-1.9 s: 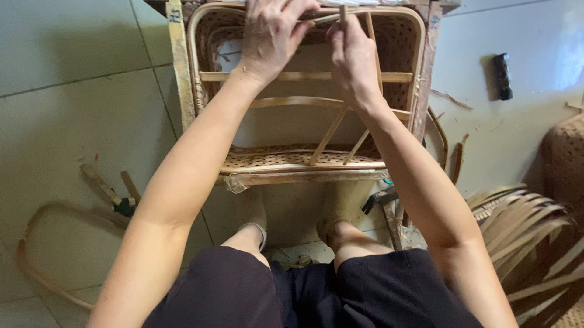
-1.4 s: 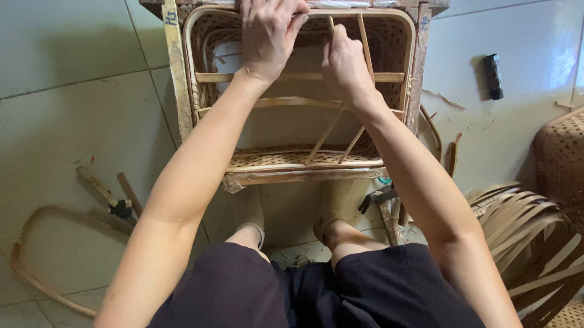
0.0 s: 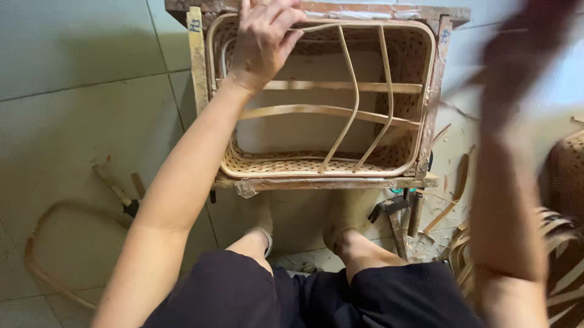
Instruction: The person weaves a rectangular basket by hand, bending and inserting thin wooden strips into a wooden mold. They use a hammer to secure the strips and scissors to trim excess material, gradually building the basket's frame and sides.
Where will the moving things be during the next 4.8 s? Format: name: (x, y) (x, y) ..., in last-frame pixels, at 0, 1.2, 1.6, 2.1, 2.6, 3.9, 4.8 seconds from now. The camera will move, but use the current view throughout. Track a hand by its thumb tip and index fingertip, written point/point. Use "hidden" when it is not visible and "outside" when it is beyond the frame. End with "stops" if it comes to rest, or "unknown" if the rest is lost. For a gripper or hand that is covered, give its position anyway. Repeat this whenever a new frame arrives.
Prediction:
wooden mold with woven basket: (319, 98) (319, 98) (319, 98) (319, 98) (319, 98) (319, 98) (319, 130)
thin bamboo strip: (470, 80) (322, 102) (323, 105) (316, 119) stops
thin bamboo strip: (461, 178) (461, 178) (461, 178) (457, 199) (540, 98) (295, 107) (293, 117)
left hand: (296, 31)/(299, 19) (297, 19)/(291, 17) (298, 17)/(295, 15) (263, 31)/(266, 25) (276, 26)/(268, 28) (267, 23)/(265, 21) (263, 68)/(248, 44)
right hand: (474, 18)/(469, 10) (305, 51)/(312, 53) (328, 51)/(329, 35) (487, 155)/(484, 157) outside (286, 48)/(289, 47) (443, 64)/(448, 49)

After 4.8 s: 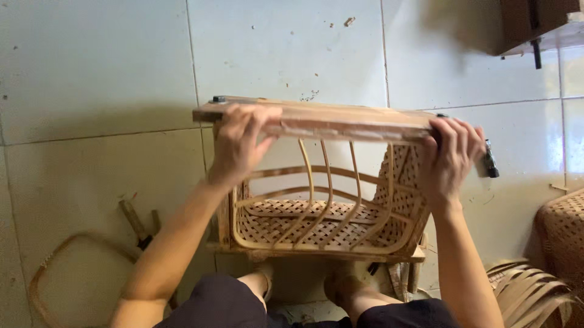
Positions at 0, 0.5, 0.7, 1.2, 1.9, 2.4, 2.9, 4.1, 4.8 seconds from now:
wooden mold with woven basket: (327, 180) (321, 173) (323, 163) (312, 158) (316, 153) (323, 151) (325, 154) (316, 158) (316, 158)
claw hammer: (388, 275) (388, 275) (388, 275) (388, 275) (390, 277) (438, 224) (257, 112) (454, 189) (430, 242)
left hand: (283, 128)/(274, 112) (279, 109)/(277, 110) (277, 96)/(280, 95) (244, 97)/(195, 75) (232, 98)/(207, 98) (239, 104)/(227, 88) (236, 98)/(227, 84) (243, 120)/(256, 97) (229, 201)/(225, 179)
right hand: (429, 133)/(432, 122) (425, 114)/(432, 100) (407, 97)/(411, 85) (433, 223)/(439, 224) (385, 284)/(404, 274) (422, 234)/(434, 217) (294, 123)/(276, 93) (439, 200)/(456, 177) (421, 246)/(437, 224)

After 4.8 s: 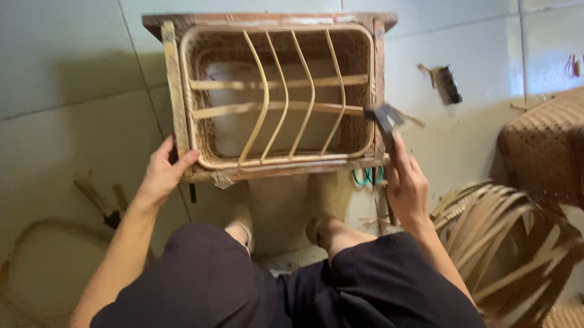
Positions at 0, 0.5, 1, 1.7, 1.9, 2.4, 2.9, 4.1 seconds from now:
wooden mold with woven basket: (278, 97) (278, 97) (278, 97) (278, 97) (278, 97) (282, 106) (292, 77) (287, 94)
claw hammer: (390, 144) (324, 178) (250, 187) (390, 105) (436, 132) (417, 137) (408, 159) (411, 148)
left hand: (196, 150)/(190, 131) (198, 153)/(191, 138) (170, 143)/(192, 143) (176, 128)/(168, 113) (165, 116)/(170, 102) (174, 130)/(181, 113) (171, 104)/(171, 93) (193, 104)/(161, 83)
right hand: (390, 168)/(402, 141) (347, 200)/(340, 181) (295, 196)/(257, 178) (388, 133)/(387, 122) (425, 141)/(430, 139) (380, 123)/(380, 114) (423, 103)/(419, 111) (410, 140)/(423, 135)

